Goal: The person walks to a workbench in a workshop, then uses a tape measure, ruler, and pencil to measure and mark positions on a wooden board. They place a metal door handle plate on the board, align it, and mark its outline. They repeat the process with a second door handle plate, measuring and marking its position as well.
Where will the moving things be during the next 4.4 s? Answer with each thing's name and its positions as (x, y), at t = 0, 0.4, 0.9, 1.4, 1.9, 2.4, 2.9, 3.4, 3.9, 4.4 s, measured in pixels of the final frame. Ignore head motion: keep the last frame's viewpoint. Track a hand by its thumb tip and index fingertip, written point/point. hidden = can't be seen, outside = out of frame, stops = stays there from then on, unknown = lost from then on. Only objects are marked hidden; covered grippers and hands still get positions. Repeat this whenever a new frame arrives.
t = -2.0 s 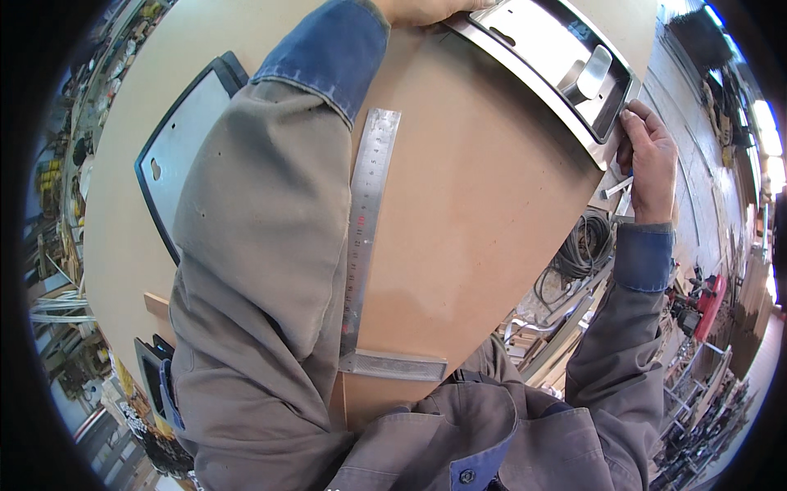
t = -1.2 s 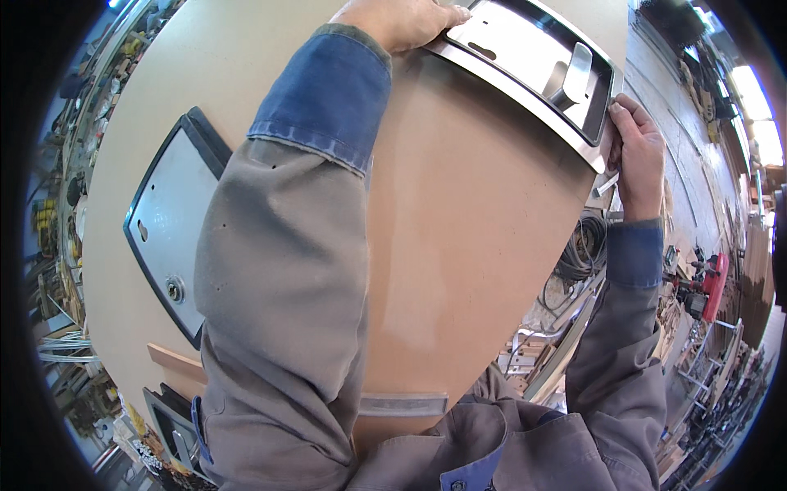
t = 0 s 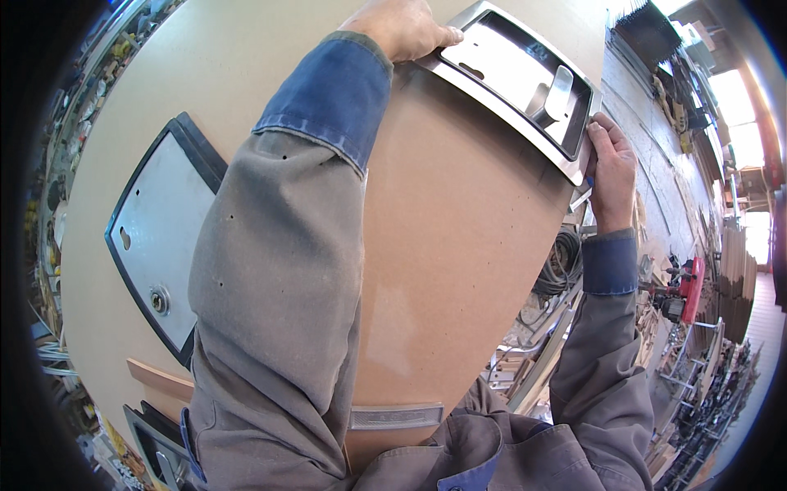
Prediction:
steel recessed door handle plate: (514, 81) (512, 81) (511, 80) (575, 126) (564, 124) (570, 133) (559, 111) (517, 74) stops
left hand: (456, 36)/(427, 48) (462, 41)/(421, 48) (454, 40)/(420, 44) (448, 25)/(447, 20) (441, 32)/(434, 29) (448, 33)/(433, 33) (472, 37)/(450, 38) (457, 29)/(420, 41) (451, 34)/(418, 44) (453, 35)/(417, 45)
right hand: (595, 123)/(589, 113) (592, 124)/(587, 114) (593, 125)/(588, 116) (607, 136)/(592, 135) (596, 133)/(583, 136) (597, 133)/(583, 131) (598, 146)/(587, 143) (589, 137)/(574, 131) stops

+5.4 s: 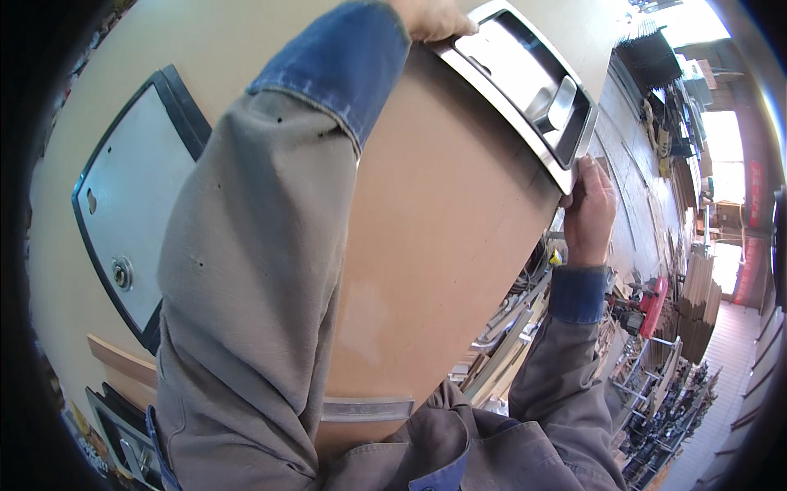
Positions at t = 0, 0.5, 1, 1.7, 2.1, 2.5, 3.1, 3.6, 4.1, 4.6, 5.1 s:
steel recessed door handle plate: (523, 88) (528, 76) (527, 75) (533, 76) (535, 75) (525, 81) outside stops
steel door handle plate with black gasket: (135, 203) (135, 203) (135, 203) (135, 203) (135, 203) (135, 203) (135, 203) (110, 211) (280, 184) (293, 163) (467, 64)
left hand: (458, 25)/(442, 20) (462, 30)/(425, 31) (463, 32)/(429, 32) (462, 26)/(427, 34) (459, 26)/(425, 33) (464, 34)/(428, 32) (67, 148)/(60, 181) unknown
right hand: (585, 157)/(569, 156) (578, 153)/(562, 144) (577, 156)/(562, 144) (575, 154)/(557, 143) (571, 150)/(555, 140) (578, 152)/(564, 169) (500, 22)/(476, 22) (519, 98)/(500, 82) (551, 165)/(535, 145) (559, 152)/(539, 136) (571, 155)/(552, 141)

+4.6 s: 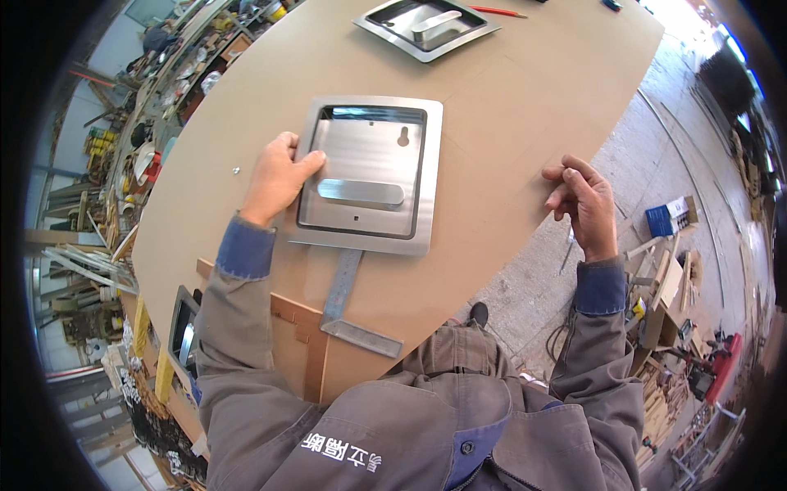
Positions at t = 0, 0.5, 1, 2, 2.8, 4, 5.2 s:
steel door handle plate with black gasket: (368, 172) (494, 104) (526, 114) (529, 116) (530, 115) (528, 116) (541, 124)
left hand: (322, 154)/(308, 150) (462, 65)/(449, 67) (486, 69)/(478, 71) (486, 75)/(483, 74) (485, 73)/(477, 70) (485, 75)/(478, 75) (494, 79)/(485, 78)
right hand: (570, 170)/(559, 158) (579, 171)/(569, 161) (574, 159)/(568, 158) (569, 161)/(581, 151) (581, 158)/(580, 152) (578, 160)/(578, 154) (589, 161)/(586, 159)

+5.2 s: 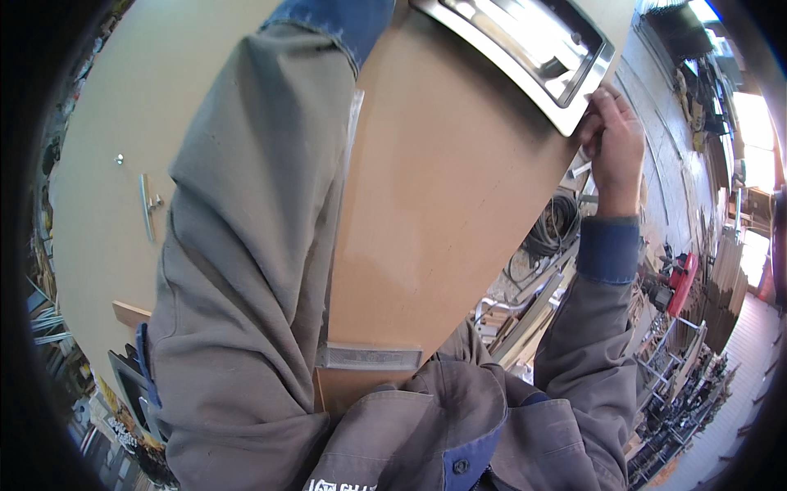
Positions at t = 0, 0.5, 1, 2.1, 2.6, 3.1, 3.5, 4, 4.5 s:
steel door handle plate with black gasket: (523, 39) (578, 77) (567, 80) (523, 36) (523, 40) stops
right hand: (598, 90)/(587, 85) (608, 86)/(594, 76) (621, 126)/(613, 107) (609, 111)/(596, 105) (588, 107)/(579, 101) (585, 110)/(577, 105) (592, 108)/(584, 102) stops

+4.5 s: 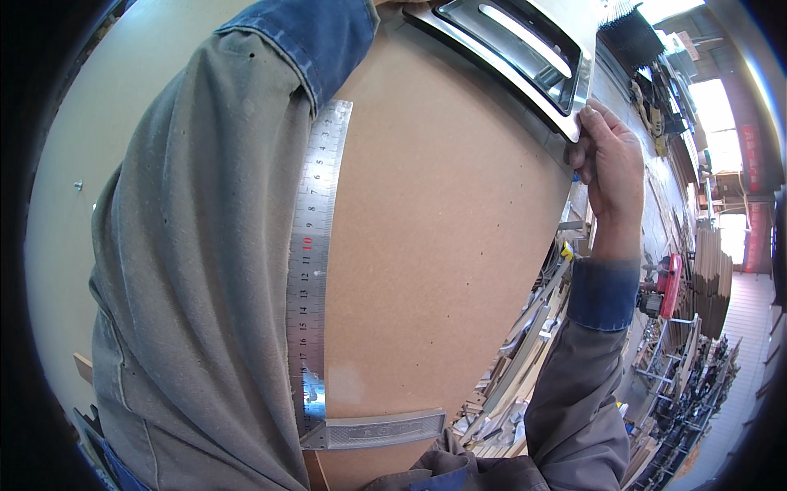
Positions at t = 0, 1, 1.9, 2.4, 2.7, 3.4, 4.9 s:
right hand: (584, 108)/(572, 105) (593, 111)/(574, 118) (593, 106)/(577, 108) (591, 108)/(575, 106) (591, 110)/(576, 105) (605, 119)/(589, 113) (589, 107)/(576, 102)

